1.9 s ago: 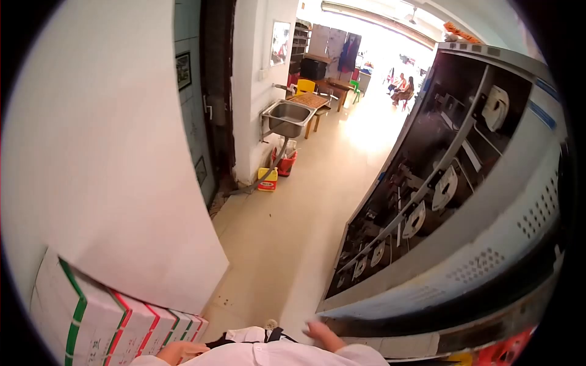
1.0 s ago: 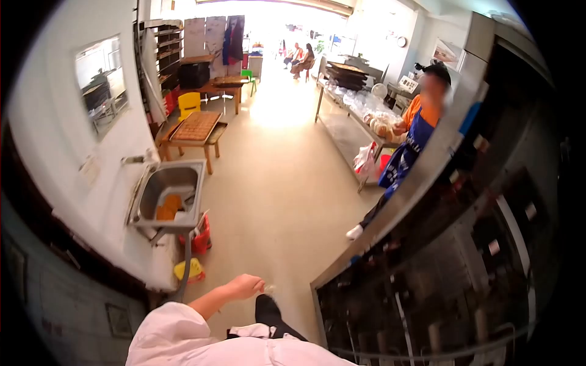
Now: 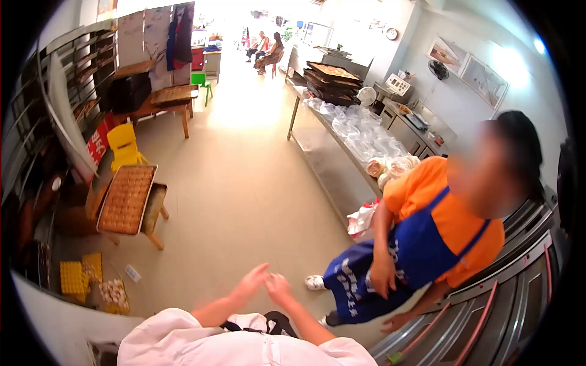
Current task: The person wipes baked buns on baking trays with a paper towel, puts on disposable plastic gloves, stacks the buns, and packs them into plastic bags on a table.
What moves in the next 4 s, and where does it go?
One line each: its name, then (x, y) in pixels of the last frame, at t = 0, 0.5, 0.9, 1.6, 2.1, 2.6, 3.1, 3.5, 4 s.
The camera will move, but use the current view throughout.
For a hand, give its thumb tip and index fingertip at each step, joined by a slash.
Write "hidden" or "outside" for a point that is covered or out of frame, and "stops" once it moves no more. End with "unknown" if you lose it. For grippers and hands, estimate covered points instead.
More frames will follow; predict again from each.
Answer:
left hand: (262, 275)/(271, 270) (288, 182)/(295, 171) (268, 130)/(268, 123) (307, 78)/(311, 76) (310, 62)/(313, 62) (312, 63)/(314, 64) (314, 59)/(314, 58) (315, 62)/(315, 61) (318, 67)/(318, 64)
right hand: (262, 284)/(268, 274) (278, 189)/(274, 185) (285, 121)/(284, 122) (323, 86)/(324, 87) (327, 69)/(328, 68) (329, 68)/(331, 68) (328, 69)/(329, 68) (330, 68)/(330, 67) (331, 81)/(331, 81)

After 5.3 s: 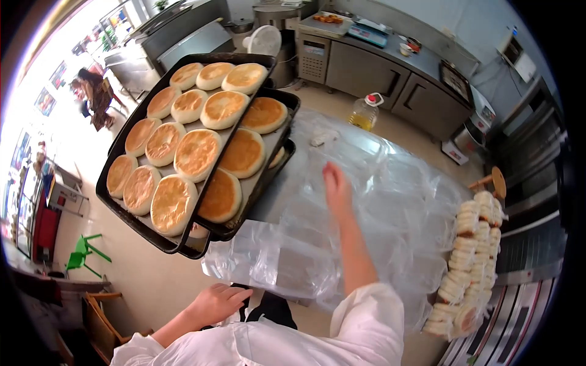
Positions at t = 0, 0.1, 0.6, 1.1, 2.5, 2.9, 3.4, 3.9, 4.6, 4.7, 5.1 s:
crumpled white paper towel: (322, 138) (322, 138) (313, 137) (308, 123) hidden (88, 191) (97, 190) (108, 188) (121, 223) (121, 210) (115, 190)
left hand: (242, 306)/(249, 292) (232, 302)/(237, 286) (218, 295)/(212, 278) (187, 301)/(195, 291) (93, 224)/(96, 218) (92, 222)/(92, 216) (93, 222)/(92, 216) (97, 220)/(94, 214) (98, 221)/(95, 217) stops
right hand: (326, 174)/(325, 168) (323, 140)/(318, 139) (312, 140)/(313, 143) (309, 131)/(316, 135) (127, 202)/(128, 197) (117, 204)/(118, 198) (116, 209)/(119, 207) (138, 210)/(137, 205) (151, 225)/(150, 224) (151, 225)/(149, 224) (150, 203)/(145, 196)

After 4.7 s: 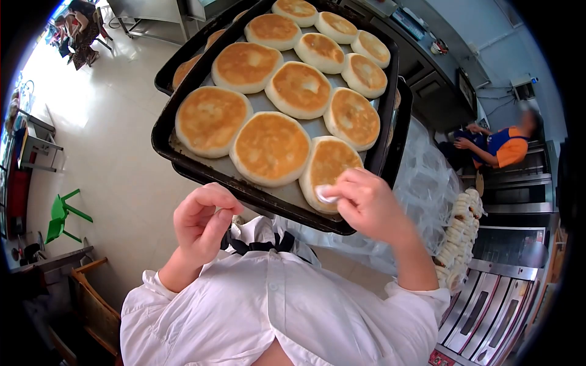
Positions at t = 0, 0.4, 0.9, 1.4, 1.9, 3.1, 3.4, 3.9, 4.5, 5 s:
crumpled white paper towel: (326, 193) (342, 165) (331, 157) (358, 189) (354, 179) (350, 92) (355, 91) (357, 87) (347, 99) (444, 156)
left hand: (227, 211)/(230, 207) (232, 214)/(236, 211) (241, 216)/(243, 214) (239, 218)/(245, 214) (245, 212)/(249, 207) (224, 217)/(225, 214) (217, 216)/(217, 212) (211, 211)/(210, 207) (199, 204)/(201, 202) (198, 174)/(204, 171)
right hand: (345, 207)/(334, 204) (352, 180)/(345, 169) (342, 170)/(334, 160) (370, 192)/(365, 190) (364, 199)/(359, 196) (357, 85)/(358, 88) (348, 85)/(357, 81) (349, 86)/(356, 82) (341, 78)/(337, 72) (461, 152)/(460, 148)

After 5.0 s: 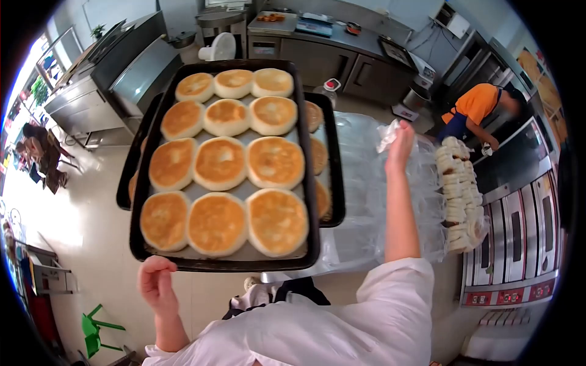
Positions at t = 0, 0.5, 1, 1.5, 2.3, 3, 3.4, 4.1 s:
crumpled white paper towel: (387, 135) (339, 133) (312, 182) stops
clear plastic glove: hidden hidden hidden hidden hidden (320, 298) (303, 362) (304, 348)
left hand: (165, 269)/(165, 266) (256, 261)/(259, 256) (315, 242)/(318, 236) (376, 222)/(379, 205) (344, 265)/(339, 262) (312, 316)/(313, 312) (312, 364)/(309, 365) (288, 348)/(294, 335)
right hand: (396, 124)/(394, 120) (346, 132)/(346, 129) (324, 116)/(320, 119) (403, 151)/(401, 138) (351, 152)/(352, 151) (356, 299)/(355, 292) (320, 363)/(315, 360) (330, 361)/(335, 357)

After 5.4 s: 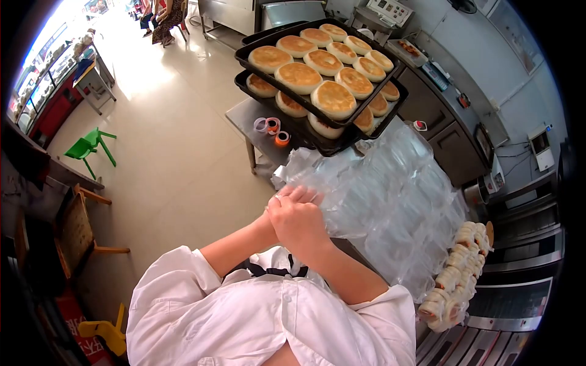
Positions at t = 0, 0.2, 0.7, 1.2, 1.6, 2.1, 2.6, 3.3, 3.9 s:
clear plastic glove: (298, 197) (276, 167) (274, 167) (268, 167) hidden hidden hidden hidden hidden
clear plastic glove: hidden hidden (282, 247) (269, 256) (294, 228) (318, 213) (311, 208) (291, 203) (235, 209)
left hand: (312, 215)/(319, 194) (291, 183)/(298, 157) (242, 149)/(282, 133) (246, 151)/(273, 125) (220, 136)/(243, 122) (288, 159)/(294, 159) (299, 201)/(296, 198) (285, 242)/(282, 238) (244, 248)/(242, 243)
right hand: (280, 204)/(286, 201) (285, 220)/(293, 212) (273, 220)/(276, 222) (273, 225)/(275, 227) (307, 188)/(309, 191) (326, 190)/(333, 192) (310, 238)/(317, 233) (310, 194)/(293, 189) (249, 189)/(233, 195)

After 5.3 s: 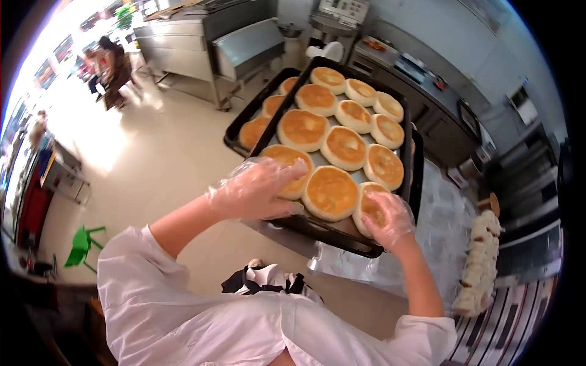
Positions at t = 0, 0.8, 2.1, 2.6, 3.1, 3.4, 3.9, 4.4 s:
row of three baked buns: (331, 192) (367, 121) (349, 148) (336, 198) stops
row of three baked buns: (344, 147) (353, 135) (353, 133) (338, 173) stops
sheet of six baked buns: (357, 103) (357, 103) (357, 103) (357, 103) (357, 105) (359, 101) (371, 84) (368, 112)
left hand: (295, 206)/(304, 175) (333, 108)/(354, 91) (295, 128)/(305, 100) (286, 166)/(310, 138) (328, 112)/(341, 98) (336, 92)/(342, 87) (346, 50)/(348, 37) (341, 59)/(337, 47)
right hand: (362, 222)/(370, 194) (393, 139)/(385, 97) (389, 175)/(406, 158) (381, 211)/(388, 178) (376, 130)/(375, 114) (391, 124)/(386, 111) (427, 88)/(436, 83) (425, 96)/(428, 101)

